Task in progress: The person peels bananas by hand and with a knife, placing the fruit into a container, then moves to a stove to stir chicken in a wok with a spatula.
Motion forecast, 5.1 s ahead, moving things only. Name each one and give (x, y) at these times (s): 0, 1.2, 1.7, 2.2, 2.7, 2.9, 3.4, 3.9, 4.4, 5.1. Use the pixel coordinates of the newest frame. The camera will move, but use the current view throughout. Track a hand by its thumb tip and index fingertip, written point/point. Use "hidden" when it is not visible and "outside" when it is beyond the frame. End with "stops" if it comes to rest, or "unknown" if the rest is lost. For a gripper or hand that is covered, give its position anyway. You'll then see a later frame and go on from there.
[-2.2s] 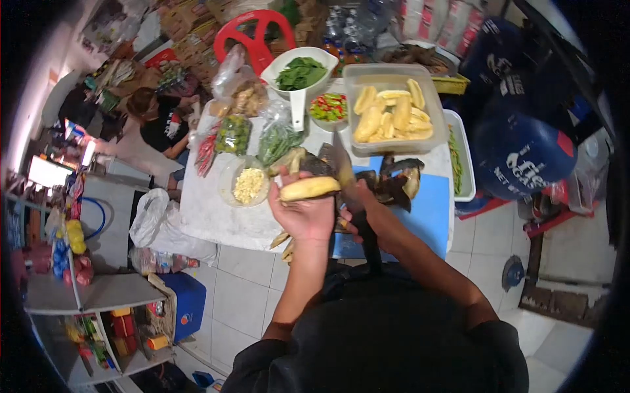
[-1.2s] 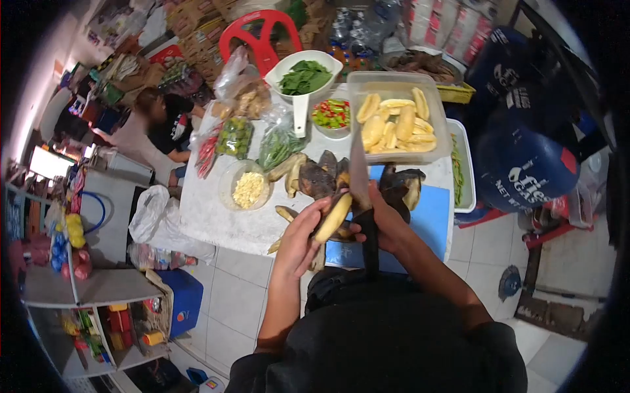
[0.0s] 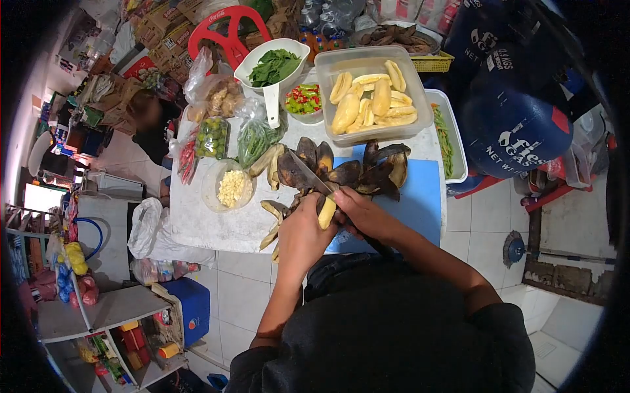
kitchen knife with black handle: (327, 192) (349, 193) (345, 190) (346, 185) (354, 184) (354, 181) (356, 194) (315, 199) (340, 203) (385, 192)
yellow banana: (327, 211) (318, 206) (320, 206) (319, 203) (326, 201) (328, 201) (328, 206) (287, 208) (316, 210) (368, 202)
dark banana peel with pale inside: hidden hidden hidden hidden (343, 193) (349, 192) (337, 196) (299, 200) (298, 205) (344, 219)
left hand: (333, 223)/(318, 197) (328, 209)/(308, 188) (327, 203)/(306, 184) (327, 216)/(317, 191) (321, 206)/(320, 190) (323, 206)/(320, 189) (317, 215)/(318, 199) (273, 208)/(283, 204) (298, 207)/(300, 206) (329, 220)/(338, 201)
right hand: (336, 194)/(332, 205) (352, 161)/(333, 187) (352, 160)/(332, 190) (353, 158)/(334, 185) (340, 203)/(338, 196) (345, 215)/(343, 202) (343, 221)/(343, 206) (298, 223)/(303, 206) (320, 224)/(324, 202) (382, 196)/(362, 202)

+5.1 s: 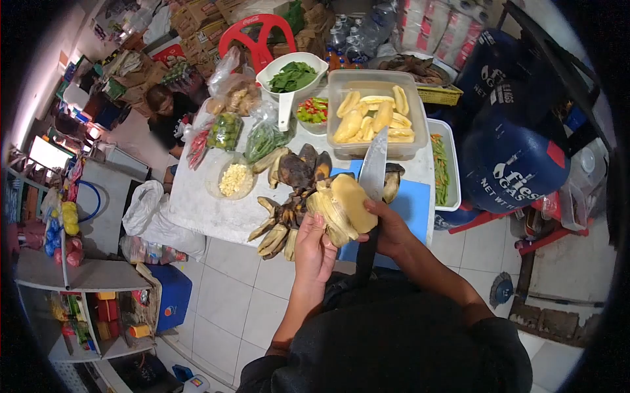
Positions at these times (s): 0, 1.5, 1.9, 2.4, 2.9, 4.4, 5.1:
kitchen knife with black handle: (370, 196) (347, 201) (370, 201) (358, 174) (277, 207) (321, 221) (298, 203)
yellow banana: (353, 203) (325, 237) (299, 212) (276, 192) (278, 176) (302, 190) (297, 180)
dark banana peel with pale inside: (329, 216) (312, 199) (342, 205) (356, 209) stops
left hand: (315, 213)/(327, 200) (335, 233)/(318, 218) (294, 199)/(283, 191) (263, 176)/(278, 167) (271, 159)/(277, 153) (285, 169)/(294, 166) (285, 157)/(296, 159)
right hand: (366, 199)/(348, 204) (341, 199)/(322, 204) (364, 200)/(353, 200) (354, 183)/(356, 168) (278, 221)/(279, 194) (322, 236)/(320, 208) (298, 215)/(308, 197)

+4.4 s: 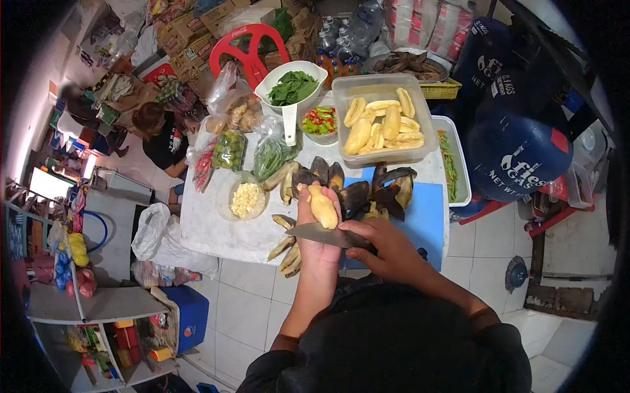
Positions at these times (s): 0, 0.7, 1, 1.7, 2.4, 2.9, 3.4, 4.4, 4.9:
kitchen knife with black handle: (346, 239) (321, 224) (341, 225) (378, 241) (339, 237) (351, 224) (385, 217) (371, 205) (407, 207)
yellow banana: (323, 208) (319, 200) (329, 202) (354, 220) (323, 219) (331, 217) (359, 222) (342, 213) (354, 215)
left hand: (303, 189)/(311, 185) (300, 176)/(311, 175) (312, 179)/(323, 177) (343, 198)/(350, 192) (306, 192)/(314, 189) (318, 184)/(327, 181) (348, 193)/(361, 186) (321, 195)/(346, 186) (349, 199)/(366, 193)
right hand: (349, 254)/(344, 226) (322, 235)/(329, 215) (345, 238)/(349, 218) (391, 253)/(381, 230) (345, 250)/(344, 226) (351, 237)/(352, 215) (386, 229)/(382, 207) (373, 204)/(355, 180) (406, 211)/(388, 191)

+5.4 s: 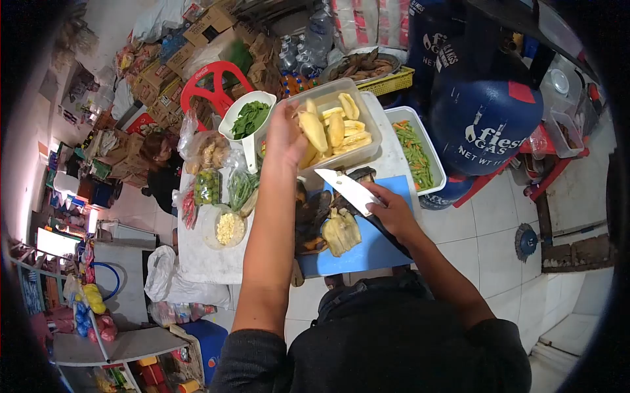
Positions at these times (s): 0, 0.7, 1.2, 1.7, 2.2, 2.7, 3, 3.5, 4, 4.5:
kitchen knife with black handle: (366, 204) (346, 199) (333, 196) (351, 199) (351, 199) (361, 199) (365, 204) (365, 204) (365, 204) hidden
left hand: (283, 100)/(298, 98) (230, 193)/(252, 174) (218, 199)/(242, 185) (284, 184)/(285, 144) (311, 165)/(285, 134) (330, 177)/(304, 147) (300, 189)/(306, 152) (241, 175)/(285, 162) (361, 309)/(398, 310) outside
right hand: (368, 207)/(364, 185) (350, 198)/(338, 187) (321, 206)/(317, 195) (316, 200)/(309, 164) (335, 177)/(337, 141) (374, 196)/(363, 168) (366, 164)/(378, 143) (370, 167)/(392, 153) (372, 330)/(390, 321) outside

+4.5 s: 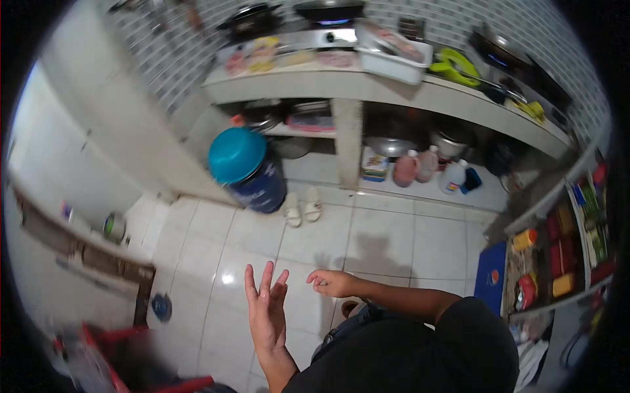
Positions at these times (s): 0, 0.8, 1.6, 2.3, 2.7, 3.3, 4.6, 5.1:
dark blue pot holder: (495, 92) (495, 92) (498, 86) (448, 51) (463, 34) (484, 25) stops
long metal spatula: (482, 81) (482, 81) (484, 78) (492, 83) (527, 44) (524, 47) (533, 44) (527, 57)
left hand: (260, 290)/(249, 265) (459, 106)/(460, 101) (495, 88)/(494, 81) (448, 43)/(447, 44) (458, 28)/(460, 26) (487, 25)/(478, 18) (489, 25)/(485, 24) (487, 23)/(486, 25)
right hand: (316, 289)/(309, 282) (450, 175)/(449, 172) (516, 85)/(515, 83) (507, 77)/(504, 73) (539, 57)/(539, 54) (526, 49)/(525, 48) (545, 55)/(542, 49) (535, 60)/(528, 52)

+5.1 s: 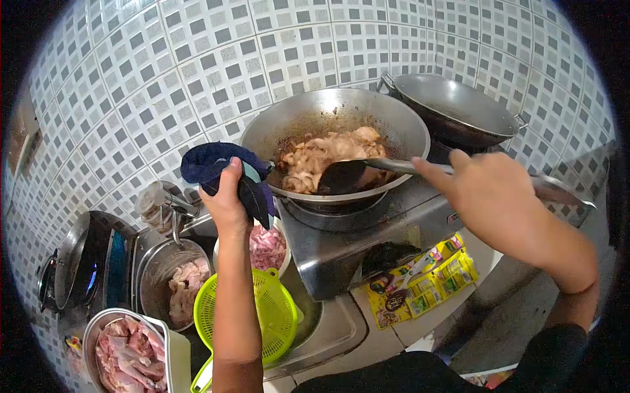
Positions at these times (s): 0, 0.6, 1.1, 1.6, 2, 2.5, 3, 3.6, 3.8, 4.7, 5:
long metal spatula: (423, 168) (436, 105) (431, 142) (442, 101) (444, 131) (432, 98) (390, 102) (399, 126) (409, 130) (415, 154) (406, 129)
right hand: (463, 191)/(427, 165) (466, 113)/(446, 96) (438, 148)/(423, 138) (462, 111)/(444, 92) (459, 137)/(440, 126) (434, 104)/(425, 93) (386, 101)/(388, 101) (391, 130)/(388, 122) (425, 140)/(415, 122) (446, 163)/(422, 146) (417, 134)/(399, 118)

